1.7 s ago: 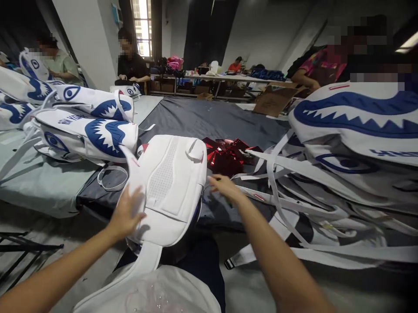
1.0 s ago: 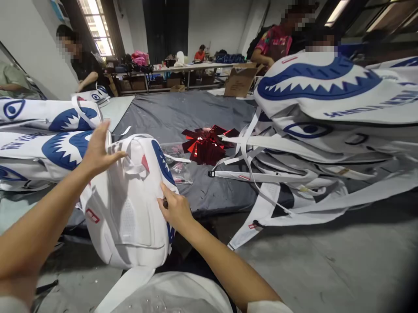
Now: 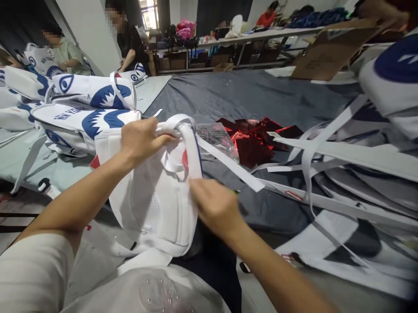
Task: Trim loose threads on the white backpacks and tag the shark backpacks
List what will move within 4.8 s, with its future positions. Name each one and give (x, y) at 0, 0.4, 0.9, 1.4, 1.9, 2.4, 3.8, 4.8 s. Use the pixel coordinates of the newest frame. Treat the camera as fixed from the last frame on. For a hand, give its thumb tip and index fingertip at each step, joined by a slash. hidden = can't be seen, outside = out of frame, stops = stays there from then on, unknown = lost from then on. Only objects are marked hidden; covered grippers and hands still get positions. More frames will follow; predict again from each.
white shark backpack: (153, 191) (163, 231) (164, 216) (165, 207) (163, 197) (155, 192) stops
green pen-shaped tool: (222, 191) (229, 223) (212, 198) (208, 213) (219, 201) (216, 194) (208, 181) (206, 177)
left hand: (173, 137)/(155, 135) (162, 166)/(145, 158) (186, 164)/(192, 163) (183, 197)/(187, 185) (186, 201)/(183, 192) (184, 194)/(184, 197) stops
right hand: (197, 186)/(190, 177) (190, 212)/(178, 195) (199, 169)/(205, 160) (202, 200)/(203, 190) (199, 196)/(204, 192) (195, 188)/(199, 194) (190, 187)/(196, 189) (191, 186)/(197, 189)

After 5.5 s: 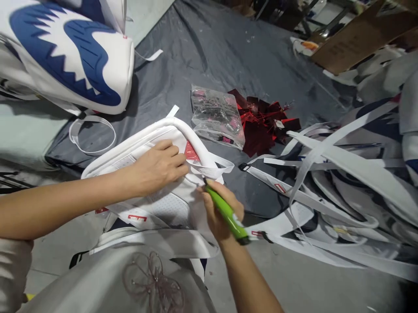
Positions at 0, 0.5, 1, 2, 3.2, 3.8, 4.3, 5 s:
white shark backpack: (153, 183) (163, 196) (163, 199) (144, 206) (157, 194) (159, 189) (158, 191) (156, 187)
green pen-shaped tool: (225, 211) (217, 215) (182, 192) (164, 206) (176, 199) (179, 199) (208, 184) (185, 181)
left hand: (182, 170)/(175, 172) (171, 174)/(172, 176) (174, 175)/(171, 176) (166, 171)/(175, 160) (175, 161)/(198, 147) (171, 159)/(188, 130) (170, 155)/(188, 129) (166, 149)/(186, 127)
right hand: (204, 190)/(206, 180) (197, 201)/(198, 188) (185, 170)/(184, 177) (180, 196)/(163, 180) (186, 185)/(173, 182) (188, 185)/(175, 174) (187, 177)/(194, 174) (180, 180)/(175, 173)

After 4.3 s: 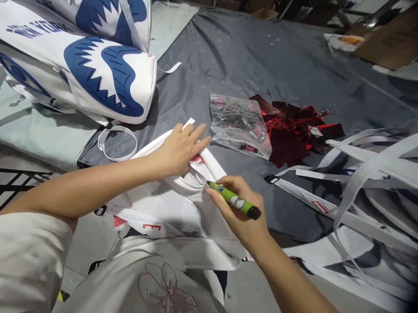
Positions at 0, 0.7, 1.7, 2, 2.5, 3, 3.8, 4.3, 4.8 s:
white shark backpack: (176, 200) (175, 196) (175, 197) (173, 193) (171, 191) (172, 193) (172, 204) (172, 201) (169, 201)
green pen-shaped tool: (233, 199) (207, 192) (205, 188) (201, 186) (199, 188) (206, 196) (189, 190) (189, 192) (195, 138)
left hand: (190, 164)/(210, 138) (186, 158)/(208, 136) (188, 155)/(208, 135) (188, 154)/(208, 135) (186, 156)/(209, 136) (179, 169)/(206, 132) (172, 171)/(198, 130) (172, 160)/(199, 136) (173, 160)/(186, 124)
right hand: (210, 189)/(217, 186) (201, 191)/(196, 183) (198, 189)/(191, 184) (197, 190)/(191, 181) (196, 190)/(190, 180) (200, 194)/(194, 183) (176, 189)/(174, 183) (184, 193)/(181, 177) (184, 159)/(186, 138)

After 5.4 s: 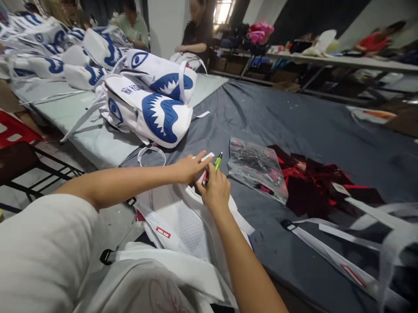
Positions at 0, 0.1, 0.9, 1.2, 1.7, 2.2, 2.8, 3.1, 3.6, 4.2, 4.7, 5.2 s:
white shark backpack: (189, 222) (189, 221) (188, 213) (188, 213) (190, 216) (189, 216) (188, 214) (188, 214) (188, 214) (193, 211) stops
green pen-shaped tool: (217, 163) (218, 164) (216, 162) (217, 162) (211, 159) (210, 159) (211, 157) (212, 157) (212, 157) (221, 171) (206, 186) (199, 188)
left hand: (193, 178)/(211, 158) (191, 177)/(207, 155) (188, 175)/(206, 151) (190, 175)/(206, 151) (192, 172)/(197, 150) (188, 168)/(192, 154) (190, 170)/(194, 147) (192, 178)/(197, 147) (188, 174)/(202, 149) stops
right hand: (200, 181)/(209, 163) (200, 181)/(209, 163) (197, 182)/(209, 161) (200, 182)/(208, 161) (193, 176)/(204, 157) (195, 175)/(203, 156) (195, 175)/(204, 156) (195, 175)/(204, 156) (195, 176)/(204, 156) (213, 180)/(214, 163) (201, 183)/(201, 179) (197, 187)/(193, 180)

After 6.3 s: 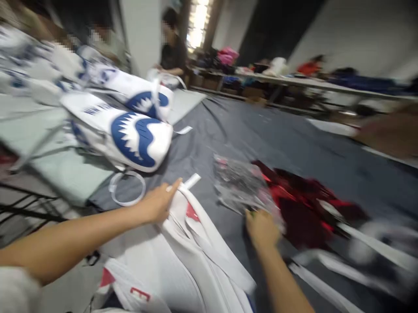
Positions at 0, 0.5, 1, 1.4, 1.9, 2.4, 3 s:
white shark backpack: (176, 256) (165, 233) (150, 289) (150, 289) (162, 275) (158, 266) (149, 265)
green pen-shaped tool: (251, 214) (245, 231) (232, 265) outside (197, 252) (174, 251) hidden
small black and pink packet: hidden hidden (211, 239) (181, 248) (182, 229) (171, 229) hidden
left hand: (166, 211)/(180, 180) (169, 215)/(181, 179) (192, 248)/(192, 239) (170, 274)/(169, 273) (157, 237)/(157, 225) (151, 243)/(150, 235) (144, 233)/(143, 208)

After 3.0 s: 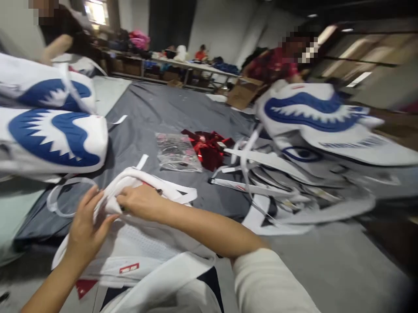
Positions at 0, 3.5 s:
white shark backpack: (134, 230) (384, 101)
left hand: (118, 210)/(108, 189) (202, 250)/(195, 259)
right hand: (128, 202)/(128, 203) (344, 144)/(376, 120)

